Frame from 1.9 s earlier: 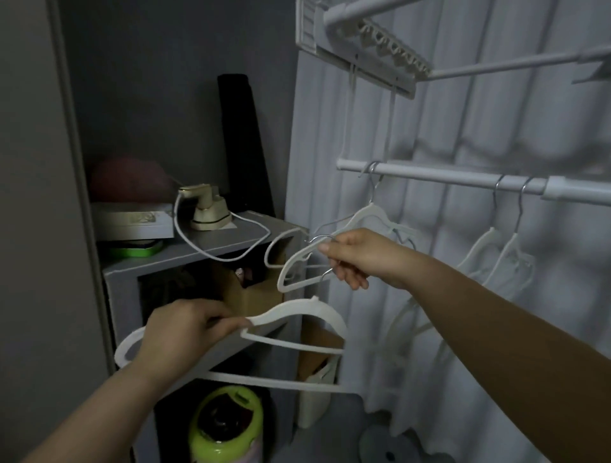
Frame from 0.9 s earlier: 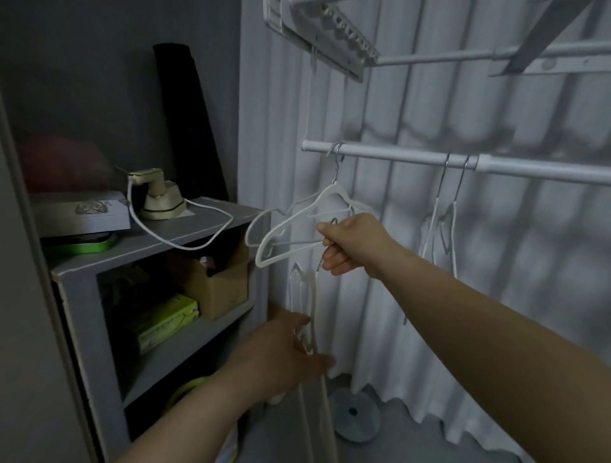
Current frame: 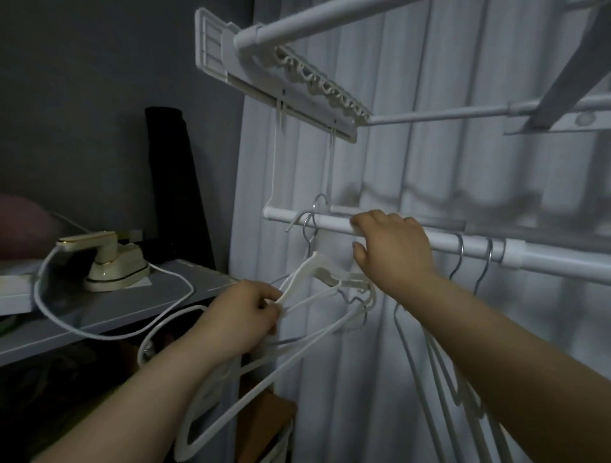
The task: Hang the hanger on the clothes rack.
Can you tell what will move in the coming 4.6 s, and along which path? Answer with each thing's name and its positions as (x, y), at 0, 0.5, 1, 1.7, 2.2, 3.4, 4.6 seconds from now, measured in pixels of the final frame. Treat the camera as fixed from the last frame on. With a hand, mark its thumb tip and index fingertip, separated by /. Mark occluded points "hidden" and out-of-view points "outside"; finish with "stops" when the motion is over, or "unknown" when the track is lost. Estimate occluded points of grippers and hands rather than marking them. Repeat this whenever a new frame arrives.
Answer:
white plastic hanger: (301, 305) (304, 327) stops
thin white wire hanger: (282, 291) (282, 291) (275, 310) (276, 293) (262, 299) outside (224, 292)
left hand: (278, 297)/(293, 302) (275, 278)/(276, 281) (241, 325)/(233, 345) (240, 290)/(235, 322) (226, 298)/(213, 323) outside (196, 281)/(214, 276)
right hand: (356, 240)/(354, 218) (363, 262)/(362, 238) (353, 242)/(352, 218) (350, 243)/(347, 211) (351, 253)/(345, 221) outside (339, 237)/(343, 209)

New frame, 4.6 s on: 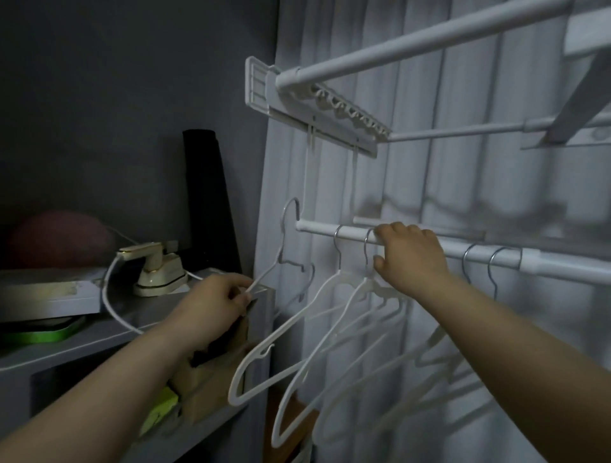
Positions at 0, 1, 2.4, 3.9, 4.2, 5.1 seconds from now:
thin white wire hanger: (267, 296) (279, 296) (274, 310) stops
white plastic hanger: (415, 358) (415, 358) (415, 358) (415, 358) (470, 391) (391, 348)
left hand: (250, 285)/(263, 281) (270, 285)/(279, 287) (293, 316)/(290, 339) (372, 339)/(372, 340) (501, 428)/(467, 355) (352, 350)/(366, 377)
right hand: (371, 247)/(373, 221) (391, 283)/(385, 248) (385, 266)/(383, 238) (493, 281)/(507, 237) (505, 291)/(506, 245) (495, 297)/(490, 255)

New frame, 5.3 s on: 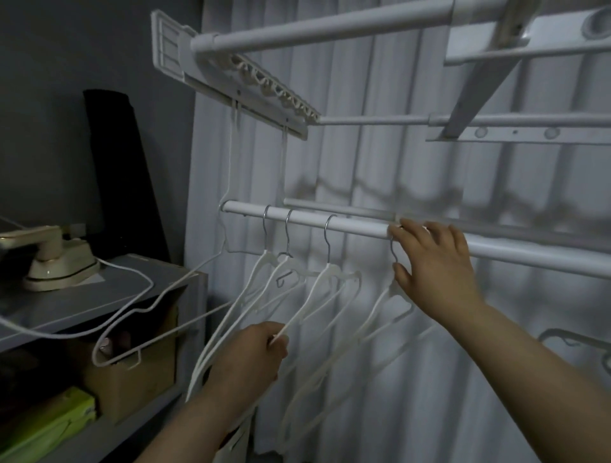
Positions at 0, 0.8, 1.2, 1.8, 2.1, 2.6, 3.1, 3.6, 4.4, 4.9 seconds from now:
white plastic hanger: (263, 301) (263, 301) (271, 314) (271, 312) (274, 312) (284, 312) stops
white plastic hanger: (310, 315) (277, 328) (277, 328) (277, 328) (277, 328) (277, 328) (327, 323) (329, 319) stops
white plastic hanger: (368, 339) (377, 343) (367, 343) (350, 338) (353, 334) (358, 336) (358, 336) (358, 336) (365, 325) (369, 331)
left hand: (282, 326)/(294, 340) (228, 320)/(230, 303) (239, 335)/(248, 337) (229, 338)/(237, 331) (235, 330)/(244, 332) (279, 326)/(280, 303) (293, 339)/(290, 360) (300, 332)/(303, 350) (359, 345)/(348, 310) (354, 344)/(347, 334)
right hand: (397, 277)/(396, 239) (350, 327)/(402, 307) (334, 340)/(373, 334) (316, 337)/(355, 315) (312, 337)/(347, 315) (410, 281)/(421, 272) (445, 232)/(449, 227) (430, 236)/(437, 224) (436, 240)/(444, 225) (435, 240)/(445, 226)

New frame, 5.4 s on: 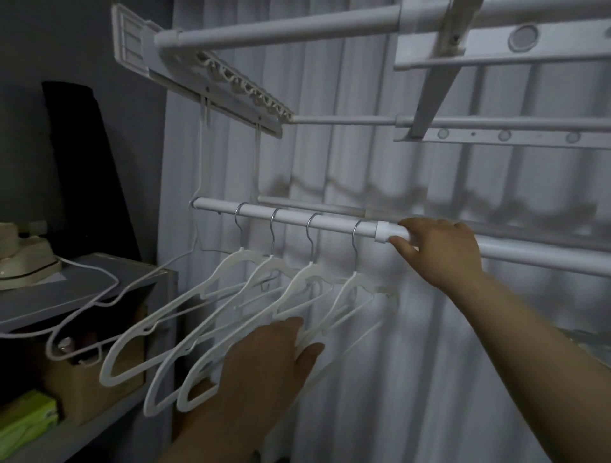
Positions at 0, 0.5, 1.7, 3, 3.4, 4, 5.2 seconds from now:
white plastic hanger: (243, 305) (254, 296) (249, 304) stops
white plastic hanger: hidden hidden hidden hidden outside outside (453, 342)
left hand: (322, 322)/(311, 297) (233, 296)/(226, 277) (188, 298)/(193, 298) (205, 269)/(209, 257) (396, 340)/(399, 345) outside (439, 363)/(445, 332)
right hand: (389, 232)/(398, 219) (390, 234)/(400, 221) (388, 235)/(397, 220) (394, 248)/(409, 209) (595, 254)/(587, 227) outside (577, 291)/(576, 257)

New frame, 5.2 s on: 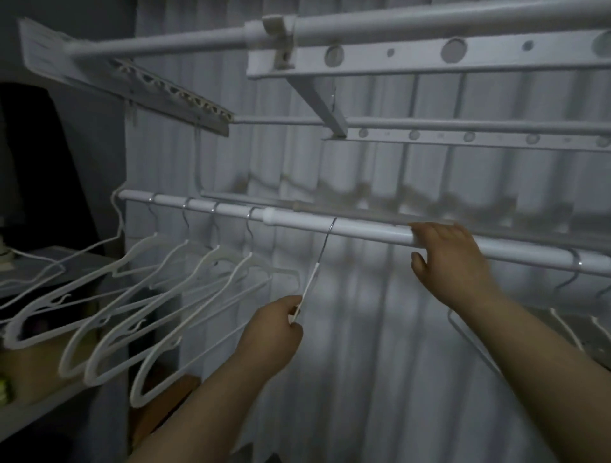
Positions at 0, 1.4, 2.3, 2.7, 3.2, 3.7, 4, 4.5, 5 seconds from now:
white plastic hanger: (304, 305) (280, 309) (280, 315) stops
white plastic hanger: hidden hidden (561, 381) (484, 356) (335, 322) (329, 319) (330, 315) (323, 324) (323, 324)
left hand: (292, 322)/(308, 300) (276, 290)/(276, 261) (561, 390)/(551, 378) (463, 365)/(480, 366) (326, 331)/(339, 327) (320, 327)/(326, 317) (336, 322)/(317, 297) (417, 305)/(389, 296) outside/(584, 365)
right hand: (418, 264)/(419, 236) (410, 254)/(414, 218) (608, 284)/(598, 243) (556, 285)/(552, 252) (476, 279)/(467, 251) (474, 273)/(469, 238) (479, 266)/(474, 232) (586, 279)/(583, 244) outside/(600, 246)

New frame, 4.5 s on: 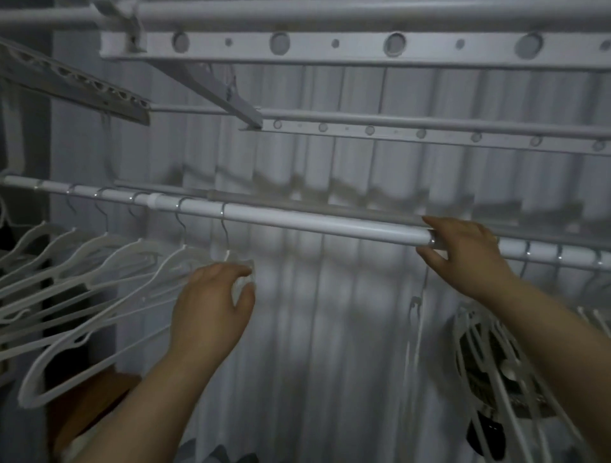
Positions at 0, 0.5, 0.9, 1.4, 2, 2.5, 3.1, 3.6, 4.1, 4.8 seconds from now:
white plastic hanger: (148, 301) (148, 301) (148, 301) (148, 301) (148, 301) (173, 286) (165, 285) stops
white plastic hanger: (218, 272) (218, 272) (218, 272) (218, 272) (218, 272) (218, 272) (190, 294) (192, 283) stops
white plastic hanger: (413, 344) (422, 343) (325, 324) (234, 313) (233, 304) stops
white plastic hanger: hidden hidden hidden hidden hidden hidden hidden hidden (525, 397) (451, 337)
left hand: (257, 277)/(249, 272) (425, 355)/(410, 324) (310, 339)/(317, 338) (214, 317)/(228, 312) (177, 278)/(187, 282) (180, 296)/(173, 294) (169, 296)/(164, 304) (221, 275)/(225, 274) (502, 356)/(466, 329) (427, 349)/(433, 331)
right hand: (414, 251)/(423, 223) (435, 256)/(432, 223) (392, 254)/(392, 222) (312, 239)/(314, 207) (288, 235)/(292, 205) (298, 239)/(302, 208) (294, 238)/(299, 204) (338, 235)/(340, 202) (533, 271)/(526, 235) (492, 258)/(486, 225)

